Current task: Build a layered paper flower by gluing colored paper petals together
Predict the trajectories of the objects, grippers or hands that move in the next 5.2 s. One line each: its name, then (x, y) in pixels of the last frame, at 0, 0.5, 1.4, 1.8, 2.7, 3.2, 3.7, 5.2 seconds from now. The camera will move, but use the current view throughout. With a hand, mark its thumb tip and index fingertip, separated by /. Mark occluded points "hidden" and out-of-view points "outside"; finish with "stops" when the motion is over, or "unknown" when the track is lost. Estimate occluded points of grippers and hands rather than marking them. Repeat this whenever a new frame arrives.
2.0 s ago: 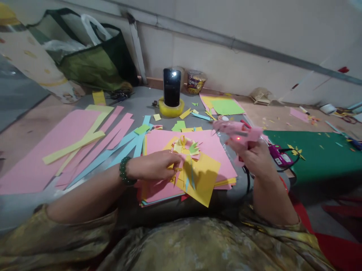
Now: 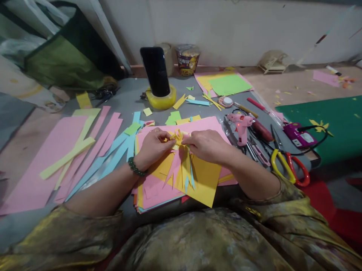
left hand: (175, 141)/(171, 143) (175, 141)/(171, 143) (170, 130)/(166, 134) (171, 138)/(168, 132) (165, 132)/(164, 127) (120, 108)/(111, 101) (91, 98)/(80, 95) (100, 102)/(94, 98)
right hand: (191, 144)/(181, 144) (189, 145)/(179, 146) (188, 147)/(184, 150) (187, 147)/(182, 150) (186, 149)/(182, 149) (182, 133)/(183, 130) (217, 95)/(217, 94) (210, 104)/(214, 105)

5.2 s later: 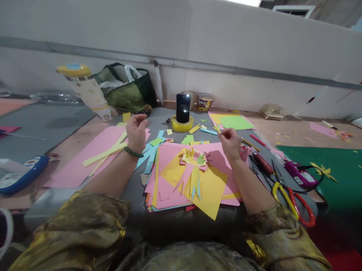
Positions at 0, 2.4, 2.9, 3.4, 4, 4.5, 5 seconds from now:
short yellow paper strip: (199, 142) (199, 142) (199, 142) (197, 128) (199, 135) (192, 141) (194, 144)
left hand: (146, 120)/(144, 117) (210, 203)/(210, 189) (195, 137)/(193, 137) (195, 133)/(188, 130) (204, 149)/(194, 149) (195, 141)/(190, 143) (195, 145)/(193, 150)
right hand: (219, 132)/(222, 134) (221, 129)/(223, 129) (218, 132)/(218, 130) (217, 132)/(217, 130) (202, 143)/(195, 139) (193, 150)/(193, 153) (194, 145)/(198, 147)

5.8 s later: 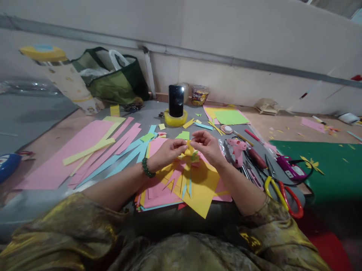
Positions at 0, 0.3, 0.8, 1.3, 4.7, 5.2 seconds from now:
pink hot glue gun: (237, 148) (237, 148) (237, 148) (237, 148) hidden (242, 182)
short yellow paper strip: (189, 148) (189, 147) (190, 151) (202, 175) hidden (208, 185)
left hand: (193, 147)/(188, 152) (198, 151)/(191, 150) (191, 154)/(192, 148) (196, 180)/(202, 173) unknown
right hand: (188, 143)/(193, 136) (191, 139)/(195, 135) (196, 147)/(199, 141) (209, 173)/(211, 163) unknown

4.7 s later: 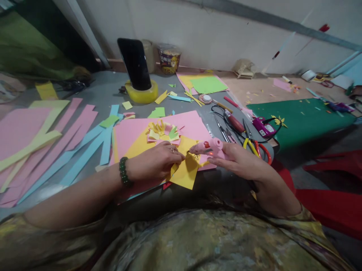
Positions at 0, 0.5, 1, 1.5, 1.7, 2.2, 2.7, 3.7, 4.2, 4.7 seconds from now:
pink hot glue gun: hidden (221, 150) (234, 139) (222, 119) stops
short yellow paper strip: hidden (191, 160) (189, 155) (161, 128) (161, 127) (169, 130) (168, 140) (174, 135) (173, 135) (174, 138)

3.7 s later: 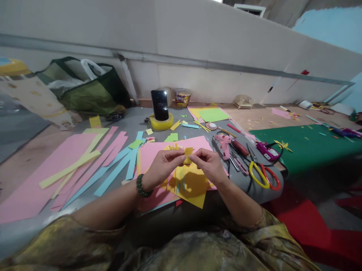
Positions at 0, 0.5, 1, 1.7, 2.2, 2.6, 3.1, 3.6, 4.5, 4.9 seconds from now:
right hand: (185, 156)/(192, 162) (185, 156)/(192, 162) (187, 155)/(197, 148) (189, 154)/(198, 149) (186, 155)/(196, 148) (186, 154)/(197, 149) (185, 155)/(195, 149) (186, 155)/(194, 147) (208, 150)/(209, 142) (263, 166)/(263, 168)

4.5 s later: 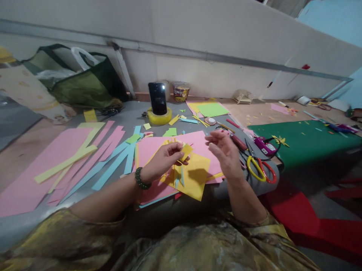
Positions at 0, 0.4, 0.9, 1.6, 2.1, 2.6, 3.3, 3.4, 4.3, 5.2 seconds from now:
short yellow paper strip: (186, 152) (188, 151) (186, 152) (190, 160) (190, 163) (191, 162) (189, 165) (191, 162) (184, 151) (185, 152)
scissors with yellow and red handles: (257, 163) (256, 163) (249, 173) (232, 197) (227, 197) (227, 197) (241, 192) (259, 175) (221, 192) (214, 190)
left hand: (190, 155)/(182, 155) (194, 155)/(183, 151) (193, 153)/(184, 155) (197, 163)/(186, 163) (198, 168)/(190, 166) (198, 168)/(191, 167) (199, 167)/(190, 167) (198, 165)/(189, 165) (192, 151)/(182, 151) (192, 156)/(184, 156)
right hand: (207, 144)/(208, 136) (260, 160)/(260, 162) unknown

